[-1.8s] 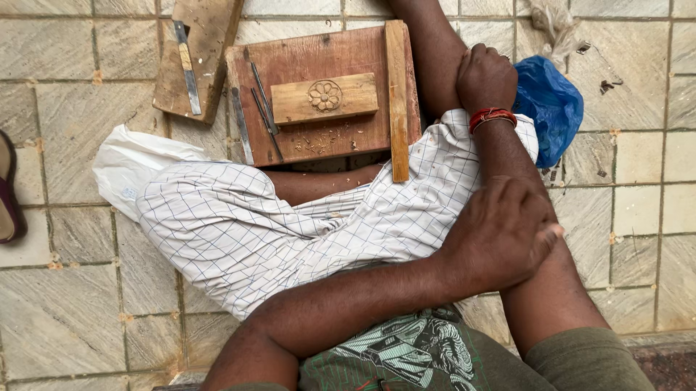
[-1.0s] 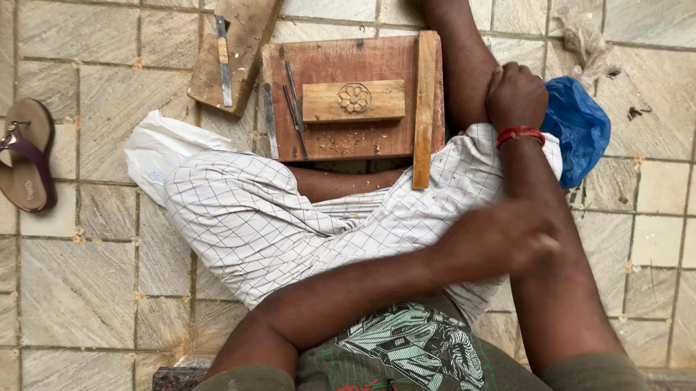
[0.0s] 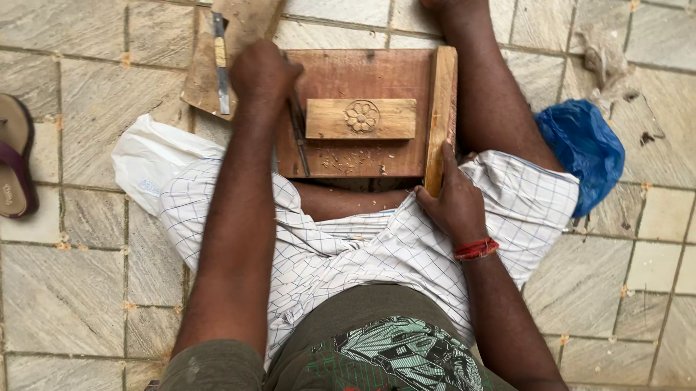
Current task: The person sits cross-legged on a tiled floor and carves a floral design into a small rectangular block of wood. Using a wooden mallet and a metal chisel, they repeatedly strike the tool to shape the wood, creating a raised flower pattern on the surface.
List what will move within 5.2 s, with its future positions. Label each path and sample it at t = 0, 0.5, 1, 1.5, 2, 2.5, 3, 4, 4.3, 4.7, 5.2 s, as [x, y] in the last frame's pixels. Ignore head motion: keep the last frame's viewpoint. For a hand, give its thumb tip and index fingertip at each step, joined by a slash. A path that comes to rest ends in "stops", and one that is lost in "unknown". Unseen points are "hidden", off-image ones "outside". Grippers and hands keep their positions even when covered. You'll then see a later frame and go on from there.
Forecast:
long wooden mallet stick: [440, 122] [436, 119] [447, 112] [381, 68] [334, 70] [318, 77] [307, 79] [276, 154] [221, 174] [262, 130] [416, 104]
thin dark metal chisel: [296, 105] [346, 97] [340, 104] [359, 87] [369, 102] [375, 115] [373, 117] [370, 122] [374, 122] [378, 125] [358, 115]
left hand: [295, 64]/[273, 64] [334, 89]/[325, 90] [343, 108]/[336, 102] [358, 101]/[351, 94] [359, 107]/[351, 94] [363, 117]/[357, 107] [366, 129]/[362, 119] [356, 122]/[354, 117] [362, 122]/[360, 117] [363, 128]/[363, 121] [352, 120]/[352, 115]
right hand: [416, 192]/[451, 138] [422, 173]/[440, 147] [454, 156]/[449, 135] [430, 132]/[442, 86] [399, 116]/[389, 78] [398, 139]/[389, 102] [407, 155]/[403, 124] [378, 235]/[388, 196] [375, 249]/[387, 218] [378, 211]/[368, 187] [435, 188]/[452, 153]

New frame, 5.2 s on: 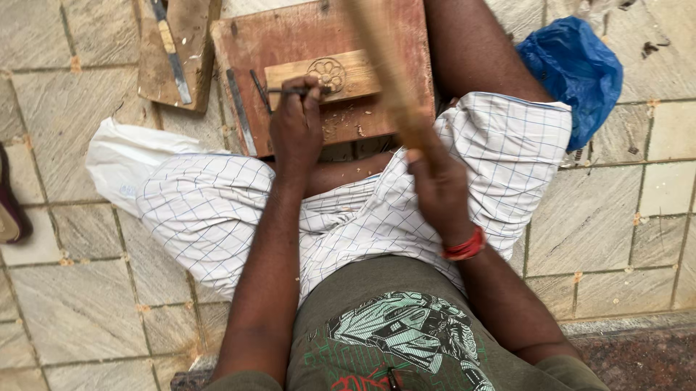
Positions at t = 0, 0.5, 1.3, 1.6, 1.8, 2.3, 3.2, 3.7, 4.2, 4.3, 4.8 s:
long wooden mallet stick: [383, 60] [435, 75] [410, 63] [398, 65] [342, 57] [441, 71] [389, 71] [342, 58] [353, 59] [338, 54] [399, 66]
thin dark metal chisel: [298, 90] [290, 70] [332, 61] [329, 63] [324, 69] [274, 70] [309, 62] [312, 61] [314, 64] [316, 62] [302, 64]
left hand: [314, 90]/[313, 85] [309, 74]/[303, 63] [333, 79]/[333, 71] [328, 82]/[329, 72] [327, 87]/[325, 69] [289, 79]/[282, 69] [319, 77]/[312, 64] [321, 77]/[312, 64] [324, 82]/[316, 69] [327, 84]/[317, 68] [316, 79]/[311, 68]
right hand: [411, 154]/[423, 113] [437, 146]/[462, 107] [415, 137]/[434, 94] [410, 127]/[434, 86] [393, 129]/[392, 93] [452, 143]/[474, 101] [414, 140]/[436, 91] [386, 117]/[384, 78] [379, 112]/[382, 73] [375, 114]/[373, 79] [418, 118]/[436, 75]

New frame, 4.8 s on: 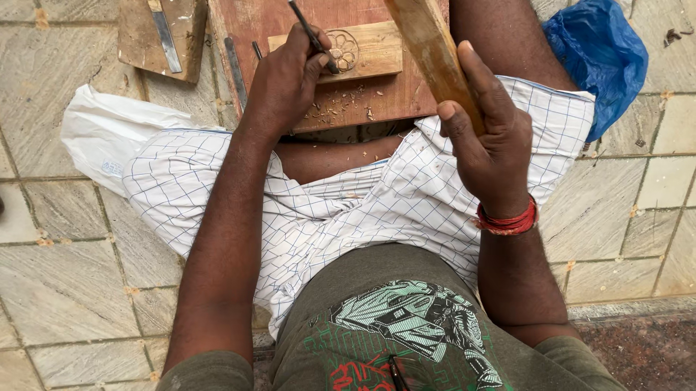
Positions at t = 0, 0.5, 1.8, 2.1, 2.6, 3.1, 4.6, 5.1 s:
long wooden mallet stick: [427, 46] [369, 40] [330, 33] [353, 36] [460, 56] [457, 56] [450, 57] [451, 60]
thin dark metal chisel: [313, 37] [332, 46] hidden [322, 62] [322, 53] [322, 44] [304, 65] [325, 39]
left hand: [328, 55]/[323, 41] [333, 62]/[331, 49] [343, 69]/[335, 57] [320, 62]/[315, 49] [335, 66]/[329, 54] [330, 63]/[327, 50] [323, 61]/[320, 59] [332, 57]/[331, 39]
right hand: [442, 105]/[467, 58] [404, 112]/[418, 72] [398, 125]/[403, 88] [408, 127]/[422, 91] [463, 109]/[484, 72] [458, 114]/[481, 74] [460, 123]/[485, 84] [460, 124]/[486, 85]

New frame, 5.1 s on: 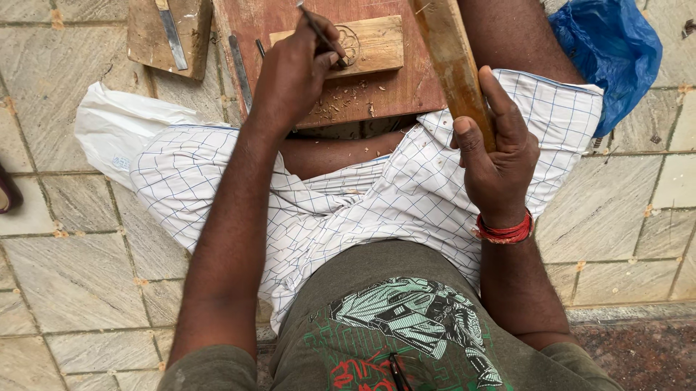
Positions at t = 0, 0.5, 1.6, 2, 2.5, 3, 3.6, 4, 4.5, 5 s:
long wooden mallet stick: [449, 54] [365, 39] [469, 46] [455, 34] [442, 37] [443, 39] [443, 38] [443, 40] [409, 18] [156, 48]
thin dark metal chisel: [323, 35] [340, 44] [247, 45] [254, 76] [250, 80] stops
thin dark metal chisel: [261, 49] [261, 49] [261, 49] [261, 49] [261, 49] [283, 139] [304, 169] [278, 74] [271, 40] hidden
left hand: [331, 53]/[330, 35] [345, 56]/[337, 40] [273, 48]/[266, 39] [258, 86]/[238, 67] [298, 108]/[281, 118] [293, 124]/[277, 118] [318, 146]/[304, 109] [317, 65]/[310, 57] [320, 61]/[320, 51] [318, 68]/[312, 73]
right hand: [459, 121]/[486, 80] [414, 115]/[421, 73] [481, 108]/[494, 71] [472, 97]/[480, 71] [453, 107]/[466, 75] [453, 112]/[468, 76] [455, 108]/[470, 73] [453, 104]/[467, 71] [428, 77]/[449, 17] [282, 50]/[242, 35]

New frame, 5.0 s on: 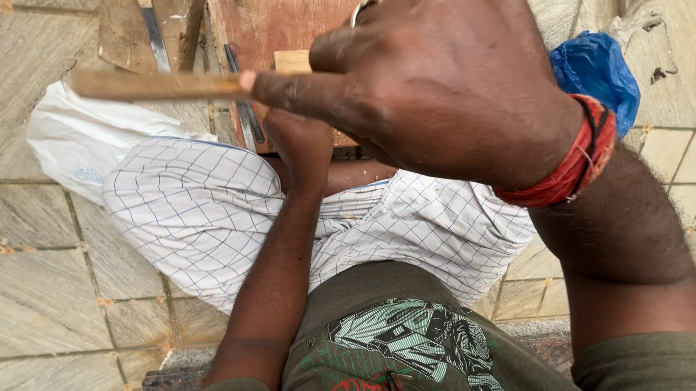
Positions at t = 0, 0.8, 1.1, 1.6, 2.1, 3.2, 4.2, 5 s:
long wooden mallet stick: [179, 86] [236, 104] [230, 79] [478, 85] [522, 82] [476, 84] [513, 96] [468, 90]
thin dark metal chisel: hidden hidden [347, 146] [292, 80] [367, 94] [389, 103] [354, 110] [373, 98]
left hand: [318, 86]/[311, 90] [314, 100]/[320, 101] [382, 138]/[374, 129] [308, 78]/[304, 49] [432, 123]/[427, 123] [432, 86]/[423, 105] [425, 137]/[403, 145] [426, 78]/[414, 107]
right hand: [321, 94]/[278, 76] [331, 131]/[320, 116] [389, 102]/[365, 84] [496, 161]/[472, 128] [497, 142]/[486, 126] [441, 154]/[442, 144] [462, 152]/[461, 138] [434, 164]/[438, 148]

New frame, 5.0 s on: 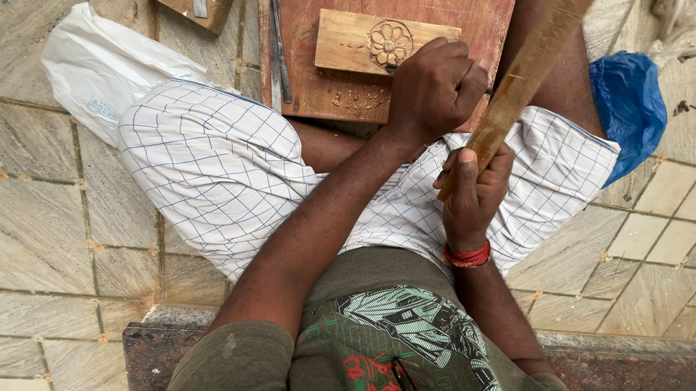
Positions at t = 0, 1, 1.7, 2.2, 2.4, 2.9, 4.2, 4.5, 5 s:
long wooden mallet stick: [520, 81] [541, 91] [566, 88] [543, 85] [519, 85] [505, 81] [500, 83] [495, 78] [488, 79]
thin dark metal chisel: [281, 52] [281, 52] [281, 52] [281, 52] [281, 52] [281, 52] [310, 74] [337, 65] [306, 31]
thin dark metal chisel: [419, 75] [403, 81] [452, 67] [457, 46] [372, 12] [350, 78] stops
left hand: [481, 62]/[458, 91] [477, 90]/[453, 100] [493, 48]/[471, 63] [439, 55]/[434, 43] [358, 41]/[360, 28] [290, 59]/[284, 56] [306, 87]/[281, 54] [332, 82]/[334, 60] [314, 74]/[319, 49]
right hand: [470, 151]/[474, 138] [482, 153]/[475, 141] [502, 148]/[516, 123] [511, 133]/[499, 124] [496, 131]/[483, 122] [484, 134]/[473, 122] [483, 131]/[470, 114] [476, 130]/[465, 114] [472, 126]/[460, 112]

